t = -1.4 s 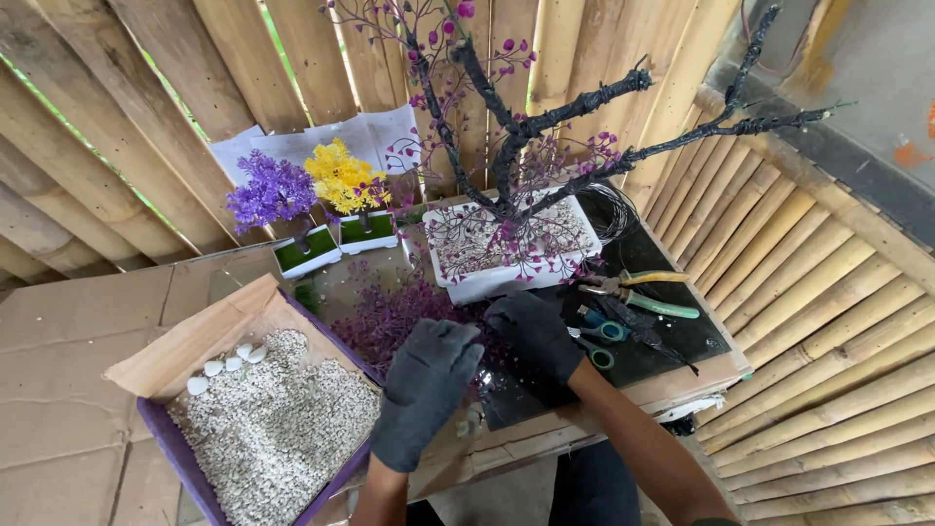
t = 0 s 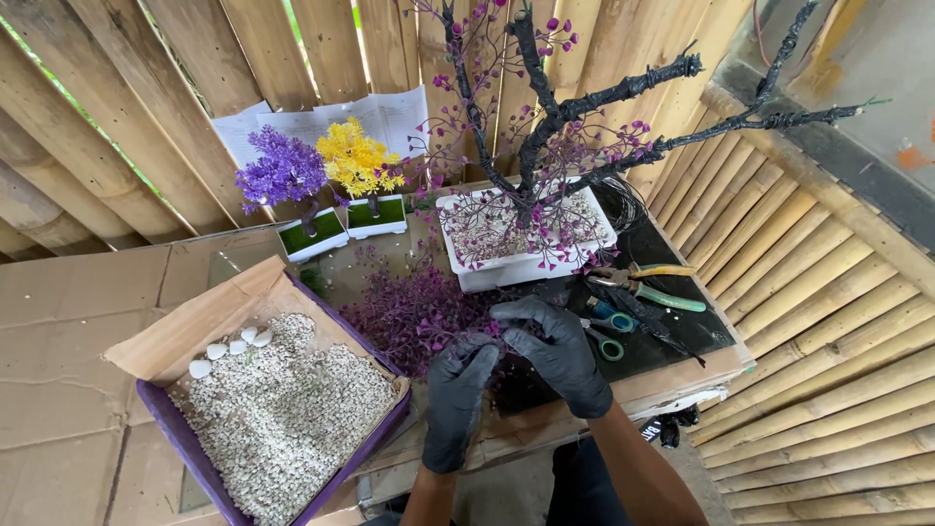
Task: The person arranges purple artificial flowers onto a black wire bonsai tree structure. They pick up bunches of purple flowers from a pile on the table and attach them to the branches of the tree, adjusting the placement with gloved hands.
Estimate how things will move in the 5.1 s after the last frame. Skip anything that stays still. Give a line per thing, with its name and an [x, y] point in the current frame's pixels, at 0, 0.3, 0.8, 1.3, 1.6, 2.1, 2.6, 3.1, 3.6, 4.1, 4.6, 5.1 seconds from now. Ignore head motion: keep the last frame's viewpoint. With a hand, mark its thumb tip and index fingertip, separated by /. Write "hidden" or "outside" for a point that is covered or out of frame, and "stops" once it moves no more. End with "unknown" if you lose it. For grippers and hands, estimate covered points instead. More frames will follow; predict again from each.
purple artificial flower sprig: [470, 336] [473, 339] [470, 353] [482, 332] [473, 303] [525, 323] [565, 319] [585, 300] [592, 280] [571, 291] stops
left hand: [489, 350]/[491, 338] [482, 343]/[482, 331] [450, 360]/[491, 352] [505, 337]/[487, 322] [487, 281]/[485, 285] [523, 304]/[527, 310] [551, 364]/[549, 349] [541, 317]/[547, 320] [534, 291]/[537, 291] [519, 304]/[525, 298] [523, 303]/[528, 296] [514, 306]/[521, 294]
right hand: [505, 331]/[497, 314] [508, 341]/[504, 335] [519, 335]/[511, 336] [526, 323]/[517, 325] [563, 304]/[559, 297] [556, 294]/[551, 276] [566, 325]/[567, 315] [609, 347]/[594, 296] [594, 259]/[589, 237] [546, 195]/[543, 149] [562, 164]/[563, 136] [546, 144]/[534, 145]

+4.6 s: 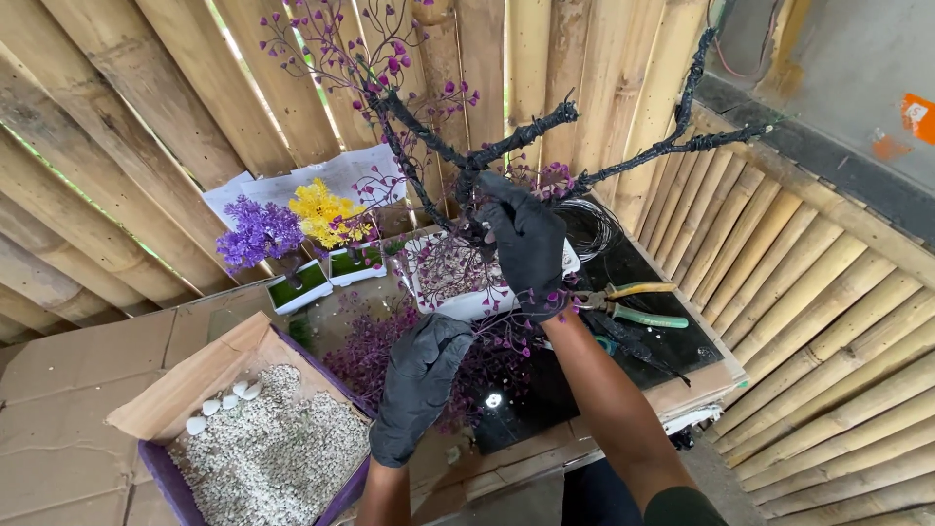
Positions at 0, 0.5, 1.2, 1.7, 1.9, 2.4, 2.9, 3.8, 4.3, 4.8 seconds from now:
purple artificial flower sprig: [513, 321] [513, 320] [509, 321] [514, 324] [526, 306] [547, 306] [519, 242] [492, 224] stops
left hand: [464, 338]/[471, 331] [458, 342]/[465, 329] [459, 340]/[466, 339] [465, 337]/[465, 328] [484, 326]/[477, 313] [496, 289]/[498, 287] [417, 253]/[420, 234] [457, 194]/[451, 180] stops
right hand: [492, 203]/[489, 178] [476, 186]/[467, 189] [471, 186]/[470, 169] [501, 206]/[495, 178] [527, 245]/[522, 223] [530, 268]/[529, 257] [490, 215]/[492, 215] [483, 193]/[487, 183] [476, 196]/[484, 186] [470, 198]/[480, 195]

